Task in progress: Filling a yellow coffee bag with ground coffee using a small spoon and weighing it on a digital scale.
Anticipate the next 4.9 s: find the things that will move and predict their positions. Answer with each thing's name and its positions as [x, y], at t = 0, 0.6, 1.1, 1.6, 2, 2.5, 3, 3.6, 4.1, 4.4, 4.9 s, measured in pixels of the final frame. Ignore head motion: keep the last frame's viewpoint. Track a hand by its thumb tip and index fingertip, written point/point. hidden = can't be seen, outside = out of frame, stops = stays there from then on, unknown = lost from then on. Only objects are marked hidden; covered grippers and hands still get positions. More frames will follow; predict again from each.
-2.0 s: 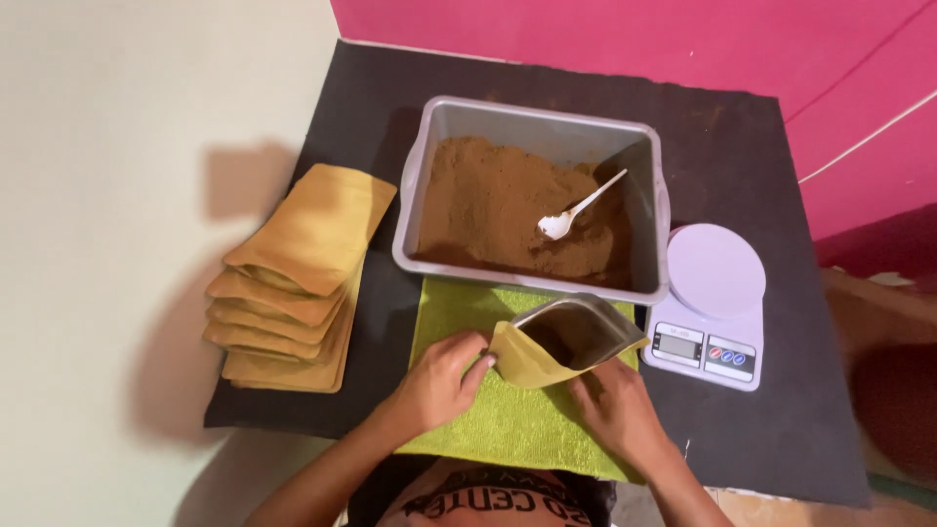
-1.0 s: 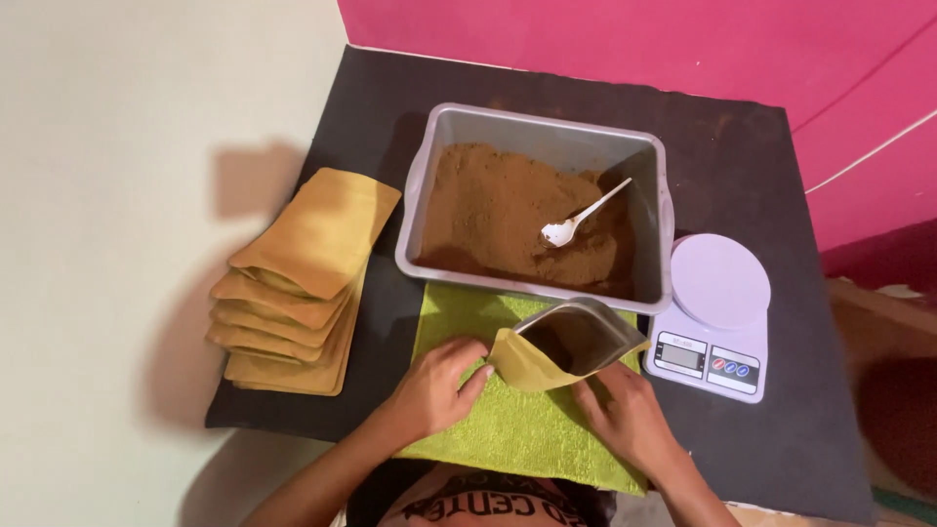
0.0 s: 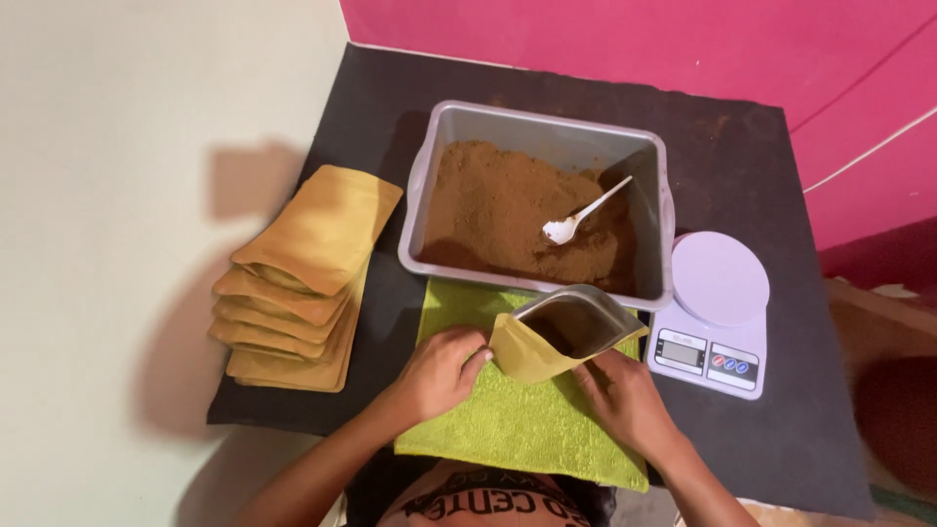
yellow coffee pouch with ground coffee: [562, 337] [574, 359] [563, 354] [619, 342] [557, 336] [561, 334] [558, 353] [627, 359] [566, 348] [597, 349] [555, 351]
right hand: [568, 367]/[571, 371] [570, 372]/[572, 369] [570, 387]/[567, 376] [570, 383]/[562, 374] [567, 370]/[564, 363] [571, 373]/[575, 374] [570, 387]/[562, 367] [578, 381]/[578, 377] [570, 386]/[570, 371] [569, 380]/[565, 364] [561, 378]/[553, 367]

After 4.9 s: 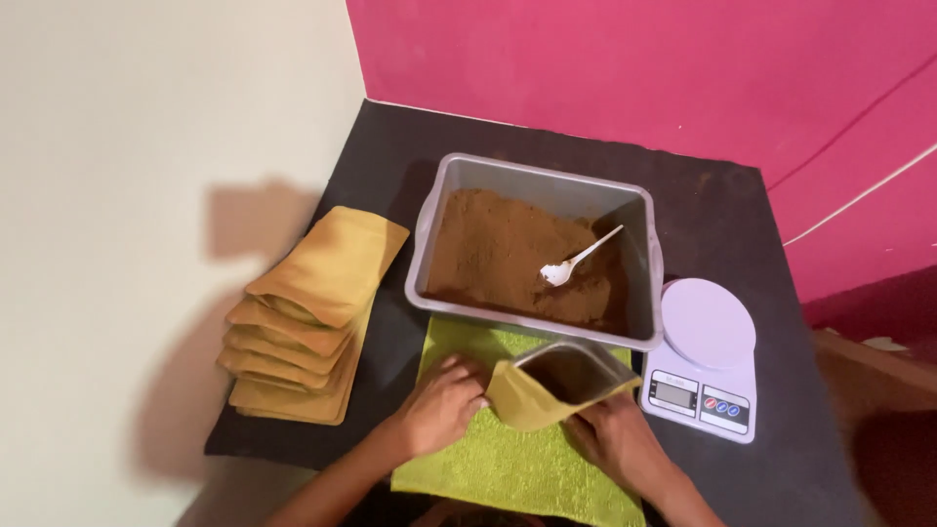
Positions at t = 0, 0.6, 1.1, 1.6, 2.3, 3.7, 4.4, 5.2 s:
yellow coffee pouch with ground coffee: [556, 388] [568, 364] [557, 386] [561, 371] [556, 382] [559, 382] [580, 358] [549, 389]
left hand: [478, 396]/[482, 395] [483, 393]/[478, 404] [483, 400]/[479, 403] [484, 394]/[486, 402] [487, 398]/[478, 405] [491, 398]/[486, 400] [493, 379]/[493, 377] [499, 429]/[500, 381]
right hand: [563, 415]/[555, 404] [580, 411]/[571, 406] [561, 410]/[553, 392] [572, 402]/[574, 407] [564, 412]/[558, 414] [567, 413]/[559, 402] [595, 398]/[589, 380] [567, 429]/[561, 407]

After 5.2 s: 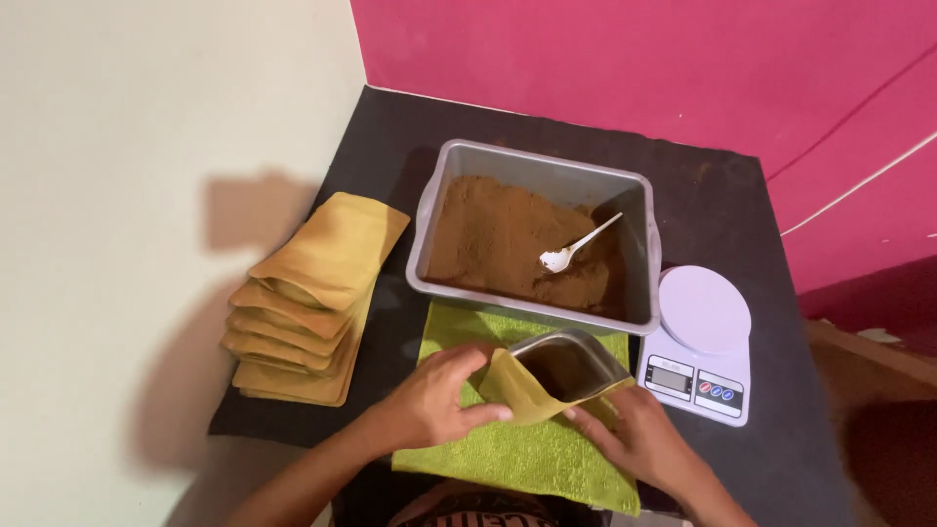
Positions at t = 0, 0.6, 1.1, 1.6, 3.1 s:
yellow coffee pouch with ground coffee: [553, 378] [593, 379] [539, 405] [566, 406] [535, 389]
left hand: [503, 417]/[504, 370] [586, 425]/[592, 340] [599, 370]/[603, 358] [585, 357]/[582, 362] [510, 362]/[491, 349]
right hand: [570, 417]/[564, 397] [611, 384]/[619, 388] [625, 380]/[629, 389] [628, 379]/[633, 387] [590, 378]/[610, 379]

